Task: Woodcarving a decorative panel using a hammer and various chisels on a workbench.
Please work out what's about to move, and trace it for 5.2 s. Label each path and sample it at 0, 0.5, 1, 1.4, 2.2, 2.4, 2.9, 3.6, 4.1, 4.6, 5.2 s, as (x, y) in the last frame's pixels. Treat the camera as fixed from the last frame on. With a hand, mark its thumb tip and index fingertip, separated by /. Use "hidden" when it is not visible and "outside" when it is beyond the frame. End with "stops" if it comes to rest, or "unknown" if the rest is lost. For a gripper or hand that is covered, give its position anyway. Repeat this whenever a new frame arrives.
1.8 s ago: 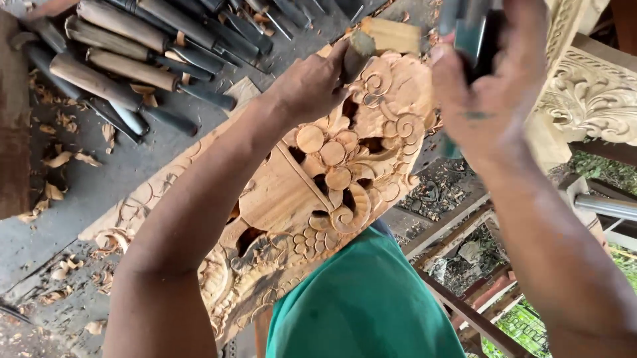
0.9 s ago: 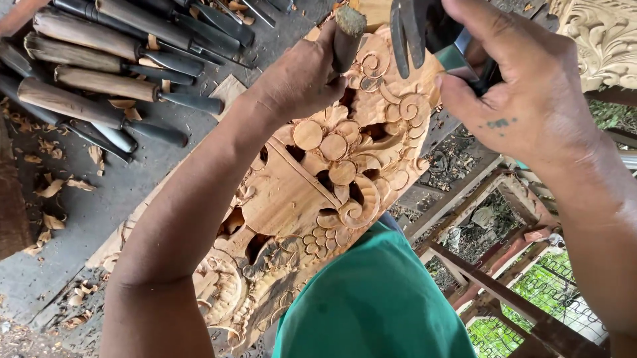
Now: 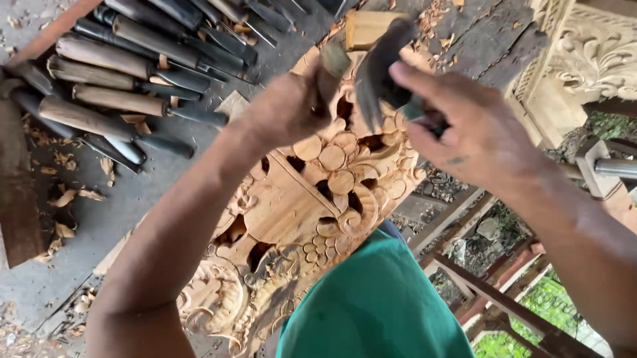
black claw hammer with metal handle: (403, 94) (432, 86) (462, 45) (437, 42) (378, 86) (384, 75) (387, 69) (362, 60) outside (451, 27) (456, 32)
chisel with dark wooden handle: (328, 78) (344, 67) (354, 51) (352, 55) (318, 84) (325, 67) (222, 46) (224, 136) (226, 195) (214, 170) (239, 174)
left hand: (323, 106)/(318, 70) (339, 97)/(334, 66) (341, 87)/(344, 45) (337, 92)/(343, 61) (329, 94)/(334, 58) (323, 84)/(327, 62) (274, 58)/(266, 49) (319, 81)/(299, 54) (244, 166)/(237, 168) (228, 161)/(219, 171) (260, 158)/(249, 154)
right hand: (408, 115)/(404, 70) (428, 105)/(429, 49) (449, 74)/(456, 32) (411, 75)/(405, 28) (396, 104)/(385, 48) (398, 104)/(398, 48) (397, 107)/(382, 41) (384, 78)/(343, 73) (458, 29)/outside (445, 49)/(462, 14) (447, 42)/(470, 14)

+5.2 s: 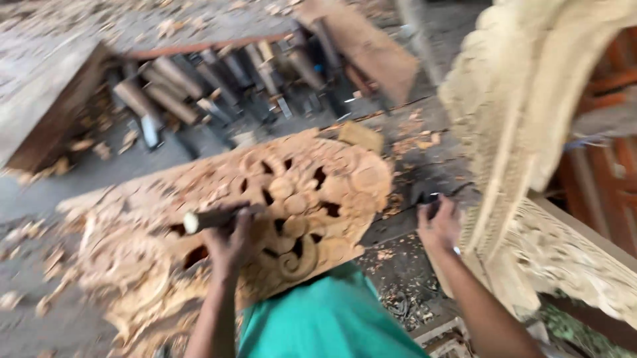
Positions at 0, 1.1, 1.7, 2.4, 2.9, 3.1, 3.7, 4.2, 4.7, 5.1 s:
black claw hammer with metal handle: (430, 204) (436, 201) (438, 196) (452, 205) (415, 174) (351, 182) (261, 249) (256, 244) (265, 234) (279, 262)
chisel with dark wooden handle: (221, 217) (281, 124) (233, 127) (253, 224) (272, 226) (270, 225) (274, 221) (268, 224) (268, 230) (276, 241)
left hand: (243, 214)/(237, 207) (301, 130)/(296, 134) (257, 121)/(244, 127) (293, 210)/(279, 211) (306, 207)/(291, 210) (305, 207)/(291, 211) (303, 206)/(290, 204) (294, 210)/(283, 211) (288, 208)/(283, 208) (299, 209)/(298, 210)
right hand: (422, 208)/(443, 197) (432, 213)/(441, 193) (432, 209)/(444, 189) (451, 218)/(456, 209) (403, 194)/(396, 161) (353, 187)/(344, 150) (290, 213)/(269, 266) (279, 233)/(248, 279) (290, 209)/(250, 272) (298, 244)/(285, 318)

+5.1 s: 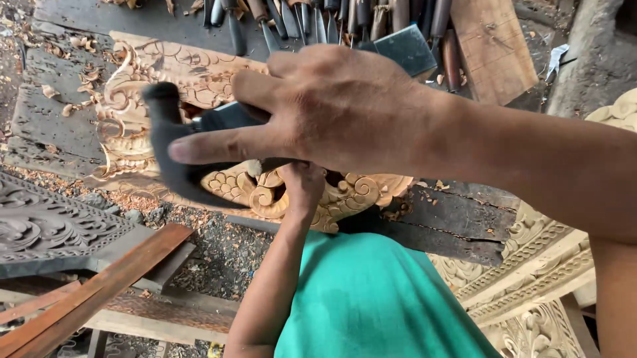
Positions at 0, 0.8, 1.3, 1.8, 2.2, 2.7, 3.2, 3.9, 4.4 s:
black claw hammer with metal handle: (227, 124) (292, 124) (490, 153) (552, 226) (566, 244) (473, 215) (464, 181) (404, 152) (330, 179)
chisel with dark wooden handle: (279, 164) (333, 152) (378, 142) (407, 181) (407, 180) (401, 179) (392, 154) (297, 162) hidden
left hand: (316, 152)/(315, 153) (315, 143)/(312, 136) (376, 153)/(373, 135) (426, 205)/(416, 177) (424, 204)/(412, 180) (413, 202)/(403, 170) (401, 166)/(389, 140) (328, 163)/(318, 159) (331, 135)/(315, 125)
right hand: (262, 135)/(189, 161) (307, 136)/(253, 145) (460, 181)/(470, 154) (519, 236)/(535, 219) (504, 239)/(531, 217) (451, 232)/(465, 209) (451, 202)/(460, 195) (400, 179)/(407, 134) (369, 197)/(340, 109)

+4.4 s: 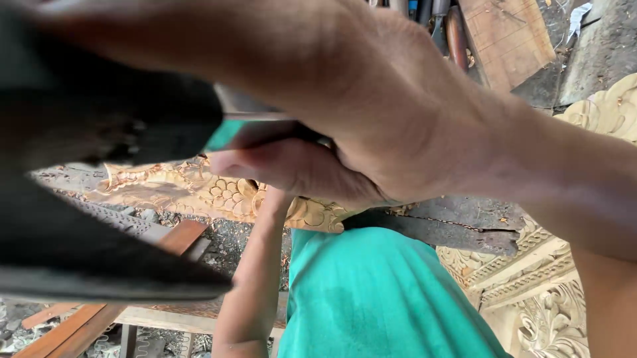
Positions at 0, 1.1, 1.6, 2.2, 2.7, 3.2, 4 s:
black claw hammer with metal handle: (189, 129) (291, 101) (274, 97) (307, 109) (297, 107) (279, 14) (326, 87)
chisel with dark wooden handle: hidden hidden hidden hidden (238, 125) (306, 128) hidden
left hand: (285, 102)/(273, 94) (276, 118)/(269, 111) (284, 135)/(279, 127) (319, 148)/(313, 135) (308, 123)/(291, 99) (318, 132)/(308, 115) (316, 127)/(318, 120)
right hand: (253, 151)/(178, 45) (308, 116)/(248, 122) (307, 110)/(252, 125) (311, 123)/(255, 124) (324, 128)/(261, 119) (324, 44)/outside (352, 92)/(297, 79)

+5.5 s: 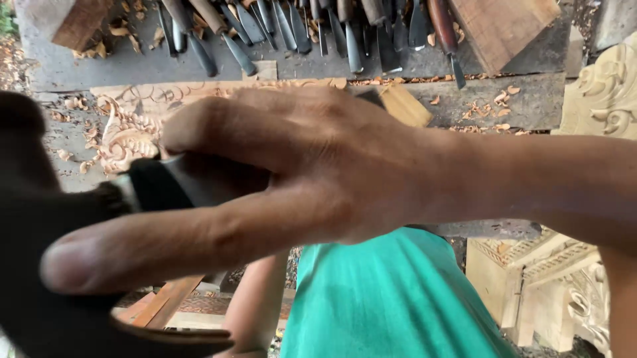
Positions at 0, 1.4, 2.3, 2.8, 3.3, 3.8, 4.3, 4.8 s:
black claw hammer with metal handle: (149, 199) (228, 123) (280, 127) (302, 131) (295, 132) (311, 145) (326, 117) (323, 90)
left hand: (297, 166)/(302, 153) (296, 145)/(287, 136) (298, 147)/(288, 128) (288, 143)/(293, 133) (288, 141)/(277, 101) (291, 145)/(278, 117) (290, 144)/(283, 131) (317, 141)/(308, 122)
right hand: (266, 188)/(221, 219) (268, 139)/(210, 146) (289, 142)/(249, 130) (303, 155)/(264, 143) (301, 164)/(266, 155) (318, 152)/(273, 155) (335, 154)/(303, 119) (334, 138)/(306, 91)

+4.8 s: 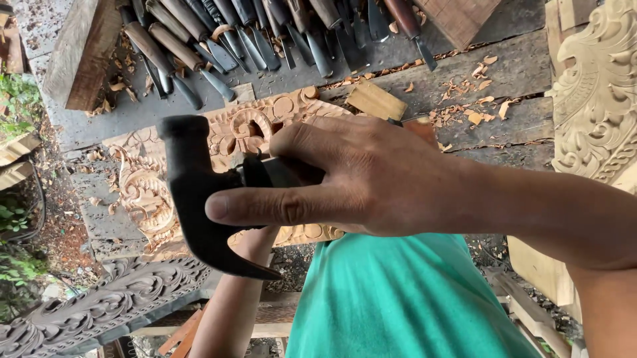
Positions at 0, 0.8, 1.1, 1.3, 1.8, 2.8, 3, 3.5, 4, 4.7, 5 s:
black claw hammer with metal handle: (251, 179) (306, 140) (290, 165) (270, 174) (106, 295) (266, 179) (288, 177) (442, 166) (470, 185) (447, 165) (449, 162)
chisel with dark wooden handle: (235, 177) (233, 189) (238, 188) (235, 184) hidden hidden hidden (205, 215) (184, 244) (185, 218) (184, 217)
left hand: (304, 163)/(292, 145) (276, 176)/(265, 175) (281, 173)/(263, 165) (285, 172)/(278, 163) (303, 175)/(289, 161) (316, 167)/(309, 155) (315, 159)/(310, 149) (242, 201)/(220, 198) (213, 228)/(196, 224) (208, 212)/(197, 206) (208, 210)/(198, 205)
right hand: (285, 204)/(213, 214) (329, 166)/(292, 151) (312, 186)/(264, 178) (295, 193)/(241, 192) (201, 269)/(125, 331) (284, 191)/(236, 199) (297, 180)/(253, 190) (430, 187)/(452, 144) (456, 194)/(478, 172) (434, 169)/(450, 149) (436, 164)/(451, 147)

